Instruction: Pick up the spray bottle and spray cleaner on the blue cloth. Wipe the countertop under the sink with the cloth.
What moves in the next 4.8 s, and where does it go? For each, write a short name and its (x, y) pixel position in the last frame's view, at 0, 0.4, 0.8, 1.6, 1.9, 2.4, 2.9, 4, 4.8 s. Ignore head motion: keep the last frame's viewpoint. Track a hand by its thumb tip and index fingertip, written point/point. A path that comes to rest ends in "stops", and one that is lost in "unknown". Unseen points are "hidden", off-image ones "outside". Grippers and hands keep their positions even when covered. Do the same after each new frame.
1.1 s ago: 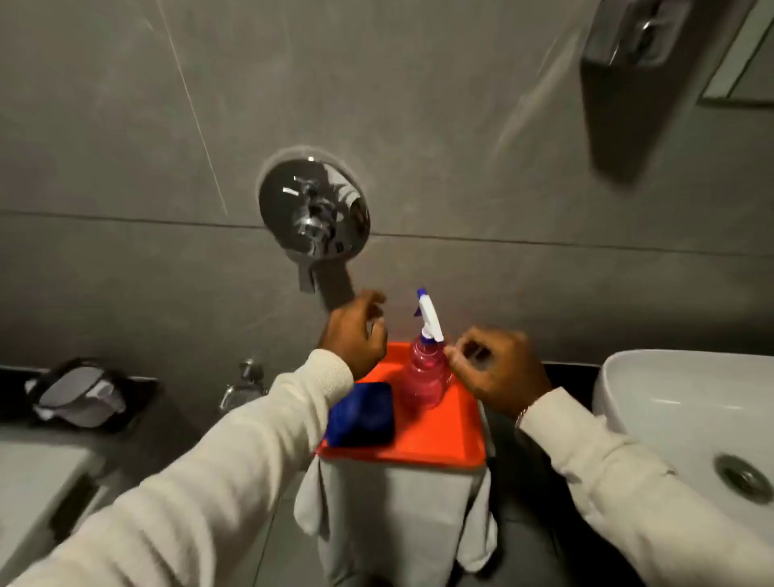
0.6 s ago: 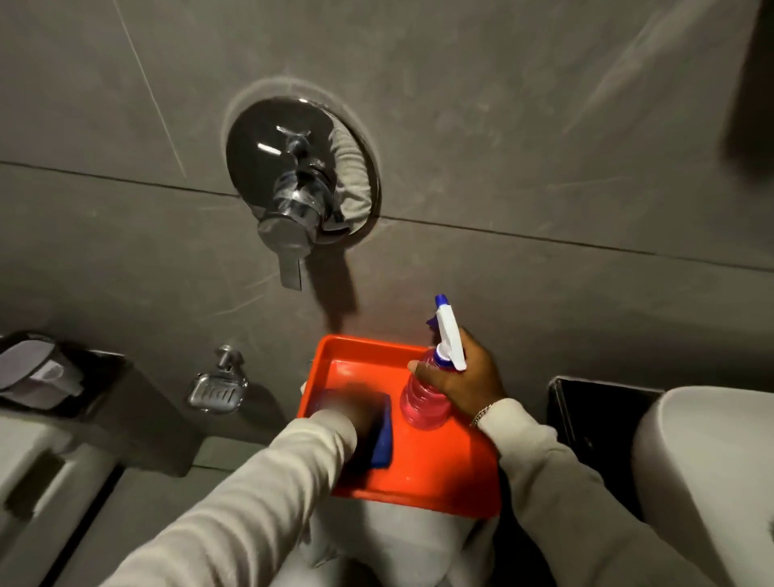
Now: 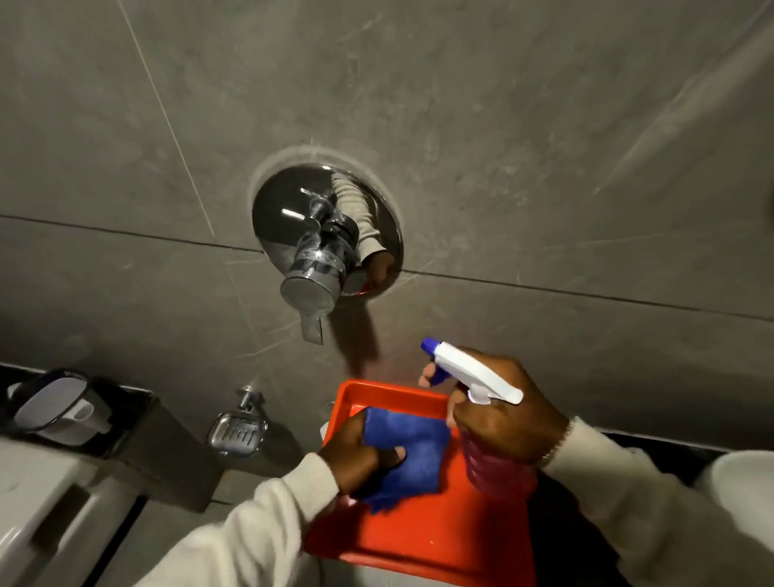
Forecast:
blue cloth: (404, 455) (401, 482) (390, 510) (378, 510) (344, 500) (363, 506) outside (628, 564) outside
pink spray bottle: (489, 436) (581, 546) (595, 580) (567, 540) (478, 444) (464, 440) (499, 438) stops
left hand: (407, 460)/(401, 432) (397, 494)/(393, 437) (388, 512)/(382, 450) (369, 509)/(365, 454) (335, 502)/(333, 451) (342, 514)/(351, 458) outside (751, 525)/outside (758, 514)/outside
right hand: (462, 405)/(425, 372) (446, 496)/(457, 484) (446, 530)/(479, 507) (468, 464)/(450, 426) (466, 366)/(471, 375) (442, 406)/(471, 383) outside (647, 568)/(657, 572) (564, 568)/(635, 566)

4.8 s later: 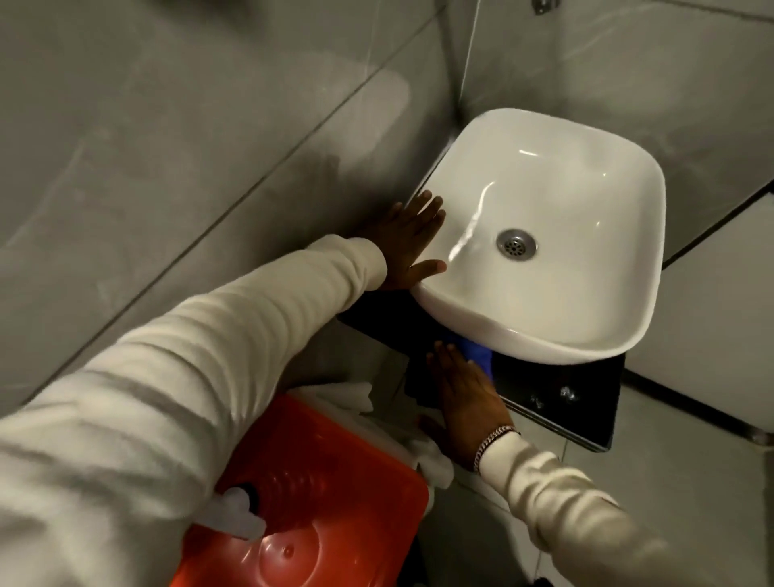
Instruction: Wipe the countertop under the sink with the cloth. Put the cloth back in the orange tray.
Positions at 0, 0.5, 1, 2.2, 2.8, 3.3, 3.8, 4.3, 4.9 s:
blue cloth: (453, 367) (442, 360) (456, 370) (641, 371) (649, 323) (662, 274) (651, 212) (665, 264) outside
left hand: (440, 264)/(441, 211) (439, 262)/(440, 206) (442, 257)/(440, 203) (590, 334)/(530, 260) (708, 314)/(591, 266) (724, 278)/(606, 243) (713, 269)/(608, 236) (721, 274)/(635, 233) outside/(703, 384)
right hand: (418, 424)/(435, 363) (420, 419)/(427, 348) (428, 427)/(435, 356) (561, 395)/(589, 341) (657, 364)/(616, 315) (671, 309)/(628, 267) (634, 233)/(632, 196) (662, 247)/(653, 250) outside/(726, 407)

